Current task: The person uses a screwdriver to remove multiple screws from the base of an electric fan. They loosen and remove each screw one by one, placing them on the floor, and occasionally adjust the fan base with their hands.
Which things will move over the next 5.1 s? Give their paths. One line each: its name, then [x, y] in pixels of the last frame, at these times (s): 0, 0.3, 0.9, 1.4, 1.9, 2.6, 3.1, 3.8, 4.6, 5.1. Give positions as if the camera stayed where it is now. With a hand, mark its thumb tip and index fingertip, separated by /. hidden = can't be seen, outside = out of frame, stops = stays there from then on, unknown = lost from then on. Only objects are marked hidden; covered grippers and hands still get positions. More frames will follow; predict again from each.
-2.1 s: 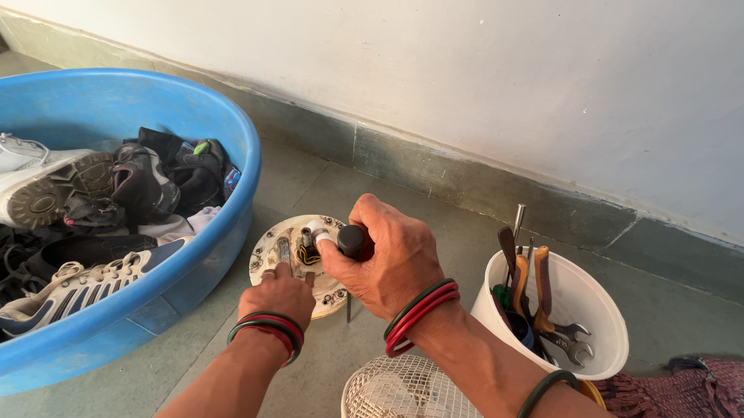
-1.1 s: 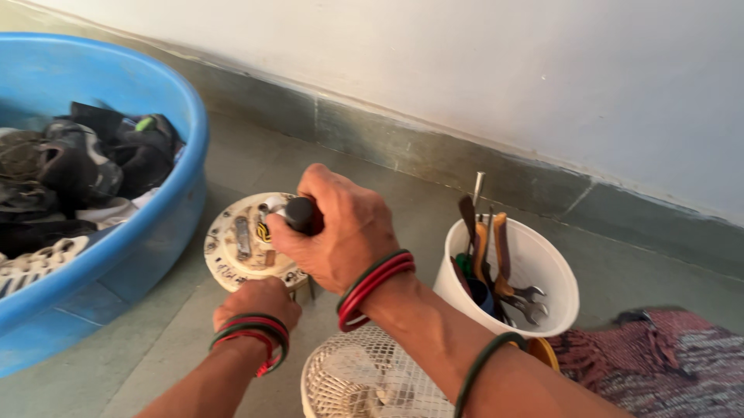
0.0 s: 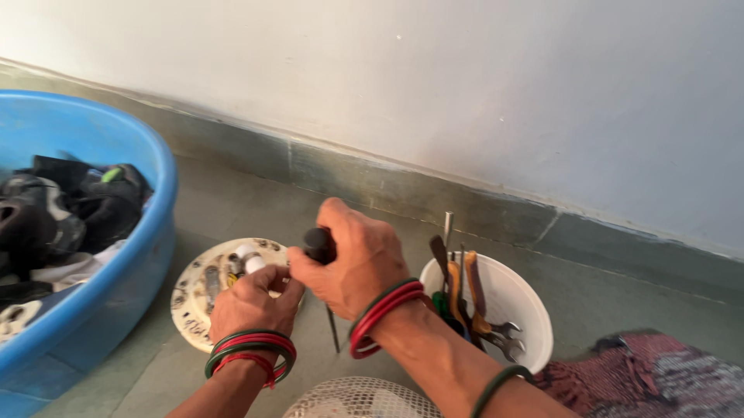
black-handled screwdriver: [321, 258] [295, 256] [304, 255] [267, 267] [265, 259] [257, 264] [228, 269] [243, 272] [253, 273] [214, 275]
round cream fan base: [232, 293] [232, 293] [241, 291] [235, 294] [217, 298] [218, 300] [214, 299] [223, 298] [224, 297] [126, 348]
small metal screw: hidden hidden hidden hidden [265, 331] [262, 336] [257, 337] [254, 339] [242, 344] [207, 323]
left hand: [302, 276]/[290, 276] [304, 306]/[277, 316] [197, 319]/[197, 283] [212, 399]/[239, 339] [255, 386]/[262, 348] [248, 390]/[251, 343] [247, 397]/[249, 344] [236, 417]/[243, 347] outside/[231, 356] [193, 413]/[191, 335]
right hand: [294, 247]/[330, 239] [271, 261]/[307, 245] [267, 265]/[307, 231] [243, 241]/[277, 214] [252, 232]/[279, 208] [239, 239]/[269, 202] [210, 242]/[222, 203] [235, 241]/[238, 207] [232, 245]/[284, 219] [203, 266]/[229, 225]

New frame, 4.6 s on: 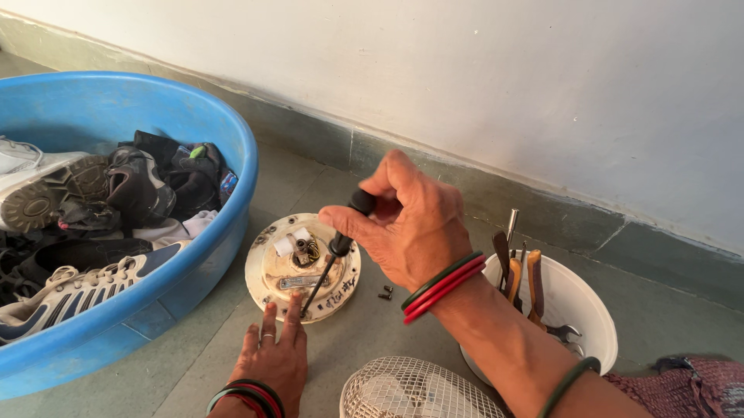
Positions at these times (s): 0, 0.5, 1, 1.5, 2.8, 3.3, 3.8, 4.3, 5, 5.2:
black-handled screwdriver: [341, 244] [312, 241] [309, 247] [360, 223] [364, 234] [341, 247] [362, 248] [368, 251] stops
round cream fan base: [302, 266] [321, 277] [313, 277] [310, 273] [310, 273] [308, 272] [311, 271] stops
small metal screw: [302, 313] [274, 291] [319, 285] [362, 279] [349, 303] stops
left hand: [291, 380]/[294, 323] [262, 368]/[260, 300] [288, 370]/[289, 320] [298, 368]/[330, 301] [299, 376]/[334, 306] [301, 383]/[332, 306] [301, 384]/[330, 310] [303, 385]/[330, 309] [308, 382]/[333, 311] [310, 378]/[333, 305]
right hand: [325, 217]/[370, 196] [304, 233]/[326, 198] [291, 225]/[304, 187] [332, 191]/[348, 160] [346, 199]/[377, 172] [320, 233]/[322, 195] [334, 234]/[362, 208] [362, 224]/[366, 204] [356, 207]/[362, 187] [365, 212]/[358, 182]

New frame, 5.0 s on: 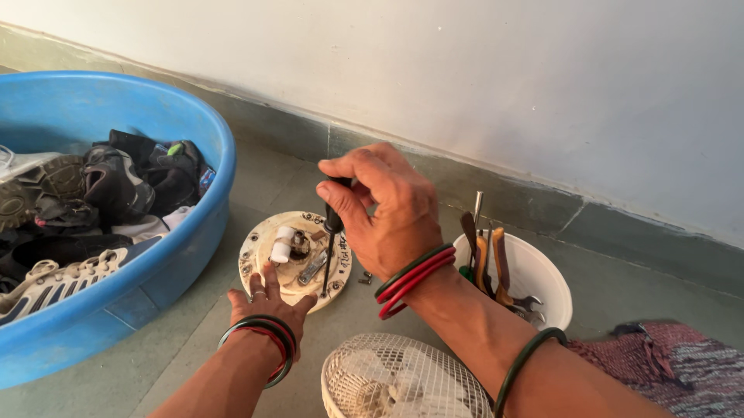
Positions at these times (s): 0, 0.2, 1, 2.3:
left hand: [289, 359]/[312, 294] [291, 355]/[312, 288] [274, 359]/[310, 291] [278, 372]/[310, 292]
right hand: [321, 184]/[327, 166] [329, 187]/[322, 160] [338, 178]/[331, 149] [338, 175]/[333, 157]

